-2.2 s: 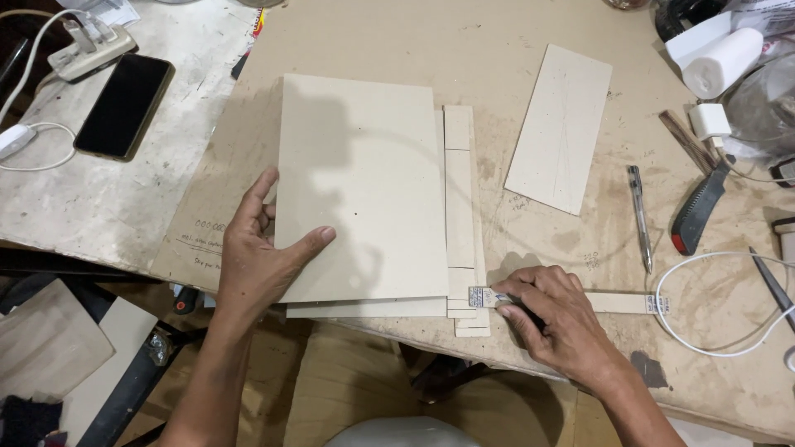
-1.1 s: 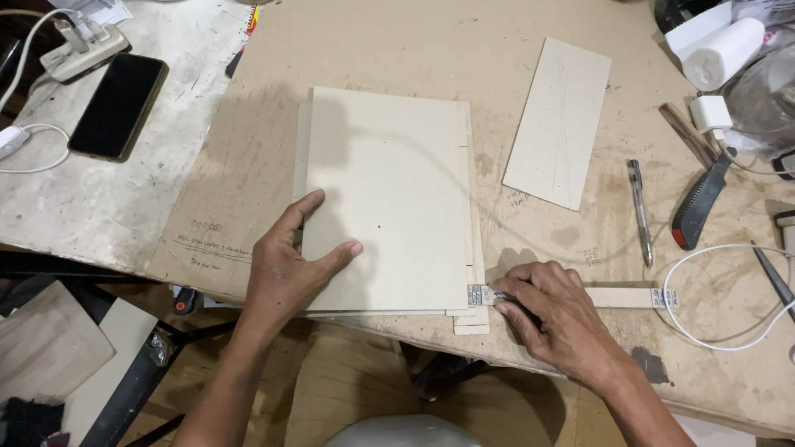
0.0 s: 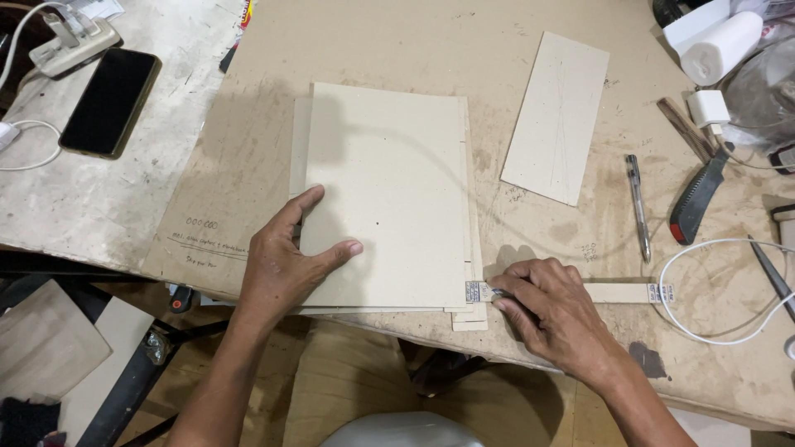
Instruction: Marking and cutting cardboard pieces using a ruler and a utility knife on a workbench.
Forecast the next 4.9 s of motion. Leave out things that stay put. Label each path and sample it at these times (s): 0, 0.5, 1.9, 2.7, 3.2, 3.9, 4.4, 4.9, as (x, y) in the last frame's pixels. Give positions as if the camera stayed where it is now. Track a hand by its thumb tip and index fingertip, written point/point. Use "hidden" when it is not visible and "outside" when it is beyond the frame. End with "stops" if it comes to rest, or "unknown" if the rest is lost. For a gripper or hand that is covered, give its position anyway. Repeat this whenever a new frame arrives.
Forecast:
cardboard ruler strip with labeled ends: (570, 292) (570, 292) (569, 292) (568, 291) (569, 291) (569, 290) (570, 290) (579, 331)
left hand: (356, 246)/(318, 190) (354, 250)/(317, 191) (387, 286)/(323, 212) (457, 289)/(428, 200) (464, 294)/(431, 195) (456, 297)/(436, 199) (448, 289)/(409, 205) (418, 280)/(376, 209)

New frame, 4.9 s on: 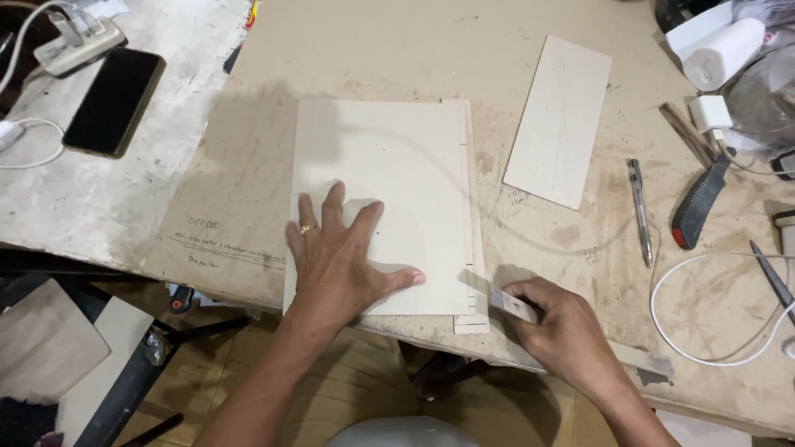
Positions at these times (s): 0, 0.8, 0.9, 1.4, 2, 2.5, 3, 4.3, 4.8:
cardboard ruler strip with labeled ends: (581, 335) (566, 313) (562, 312) (582, 320) (580, 304) stops
left hand: (420, 283)/(378, 211) (424, 279)/(371, 201) (424, 279)/(372, 202) (420, 283)/(404, 221) (453, 318)/(470, 287) (457, 320)/(470, 279) (455, 320)/(471, 282) (427, 323)/(459, 285) (434, 321)/(463, 283)
right hand: (498, 315)/(494, 301) (478, 284)/(482, 290) (478, 296)/(480, 271) (511, 319)/(503, 290) (497, 315)/(488, 295) (492, 312)/(486, 291) (492, 313)/(488, 293) (500, 316)/(491, 294) (499, 317)/(489, 294)

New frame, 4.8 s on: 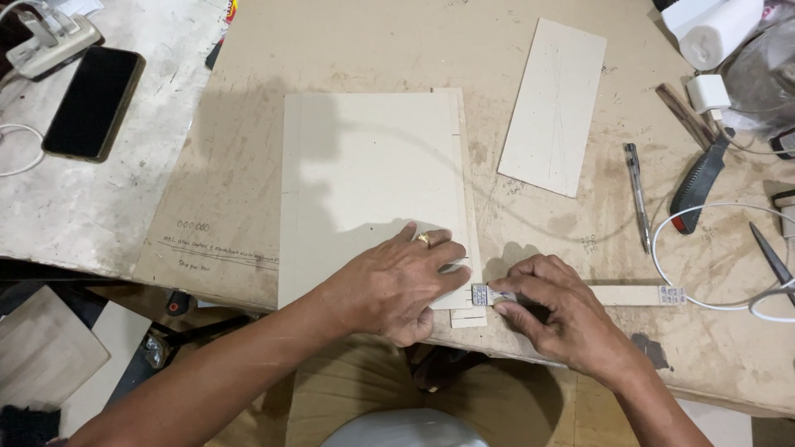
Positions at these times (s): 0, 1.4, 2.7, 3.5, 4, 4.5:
large rectangular cardboard sheet: (380, 200) (383, 204) (384, 171) stops
cardboard ruler strip with labeled ends: (578, 296) (576, 294) (532, 110) stops
left hand: (432, 316)/(460, 277) (462, 308)/(467, 276) (448, 179)/(454, 172) (469, 200)/(469, 173) (478, 223)/(470, 172) (469, 206)/(469, 167)
right hand: (497, 310)/(486, 288) (489, 307)/(483, 288) (460, 106)/(446, 102) (464, 107)/(456, 110) (463, 108)/(457, 111) (461, 107)/(448, 104)

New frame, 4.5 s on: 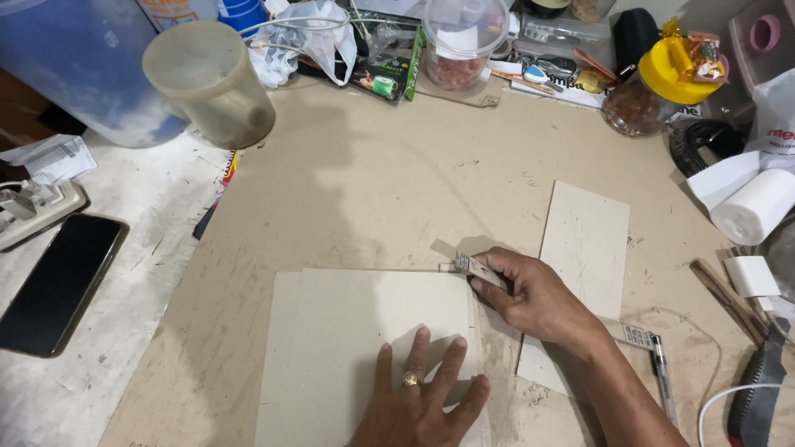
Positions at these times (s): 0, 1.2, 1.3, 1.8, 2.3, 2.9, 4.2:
cardboard ruler strip with labeled ends: (555, 302) (582, 291) stops
left hand: (480, 408)/(481, 377) (467, 421)/(478, 382) (460, 416)/(479, 383) (473, 399)/(481, 377) (467, 404)/(475, 368) (471, 439)/(475, 371) (465, 436)/(471, 370)
right hand: (471, 284)/(457, 277) (500, 301)/(491, 278) (498, 300)/(488, 277) (492, 302)/(482, 280) stops

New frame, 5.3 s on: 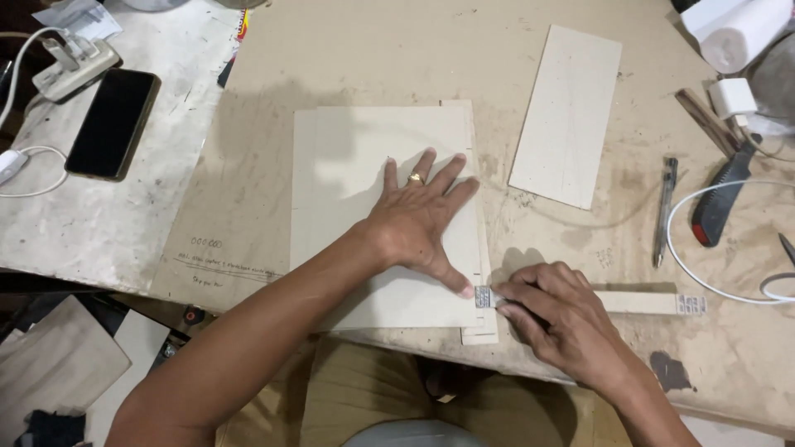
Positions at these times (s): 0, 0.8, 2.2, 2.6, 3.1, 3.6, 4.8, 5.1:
left hand: (467, 299)/(475, 182) (465, 316)/(476, 181) (466, 315)/(475, 182) (467, 312)/(475, 182) (477, 283)/(476, 182) (478, 284)/(475, 183) (480, 285)/(475, 183) (473, 287)/(475, 182)

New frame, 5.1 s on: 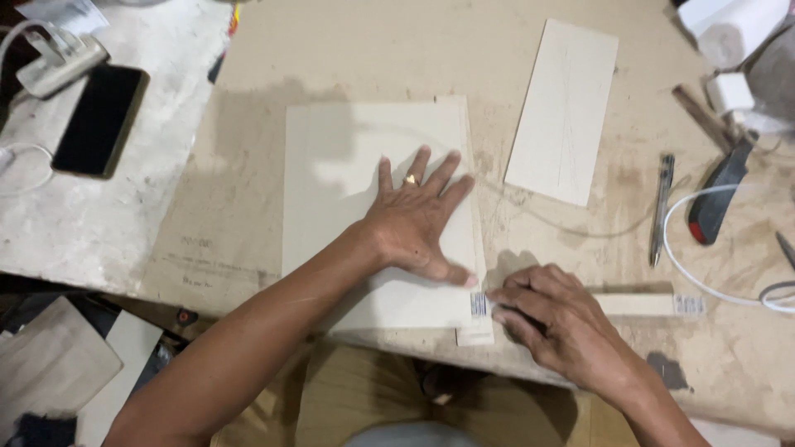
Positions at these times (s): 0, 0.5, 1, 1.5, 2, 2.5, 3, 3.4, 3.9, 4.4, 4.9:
large rectangular cardboard sheet: (388, 211) (384, 195) (387, 199) stops
cardboard ruler strip with labeled ends: (588, 304) (573, 130) (556, 98) (559, 96) (556, 96) (555, 96) (566, 121) (586, 115) (581, 116) (581, 116) (596, 136)
left hand: (468, 285)/(470, 179) (450, 273)/(462, 149) (450, 271)/(462, 158) (449, 227)/(463, 173) (452, 210)/(463, 175) (448, 215)/(460, 186) (432, 255)/(463, 179) (455, 269)/(465, 177) (443, 269)/(459, 174) (453, 214)/(460, 179) (445, 232)/(463, 173)
right hand: (499, 318)/(488, 296) (499, 118)/(491, 101) (479, 122)/(472, 113) (481, 124)/(473, 112) (480, 126)/(470, 113) (480, 125)/(471, 112) (517, 130)/(498, 130) (515, 134)/(512, 117) (474, 182)/(471, 140) (476, 202)/(473, 158) (546, 131)/(550, 131)

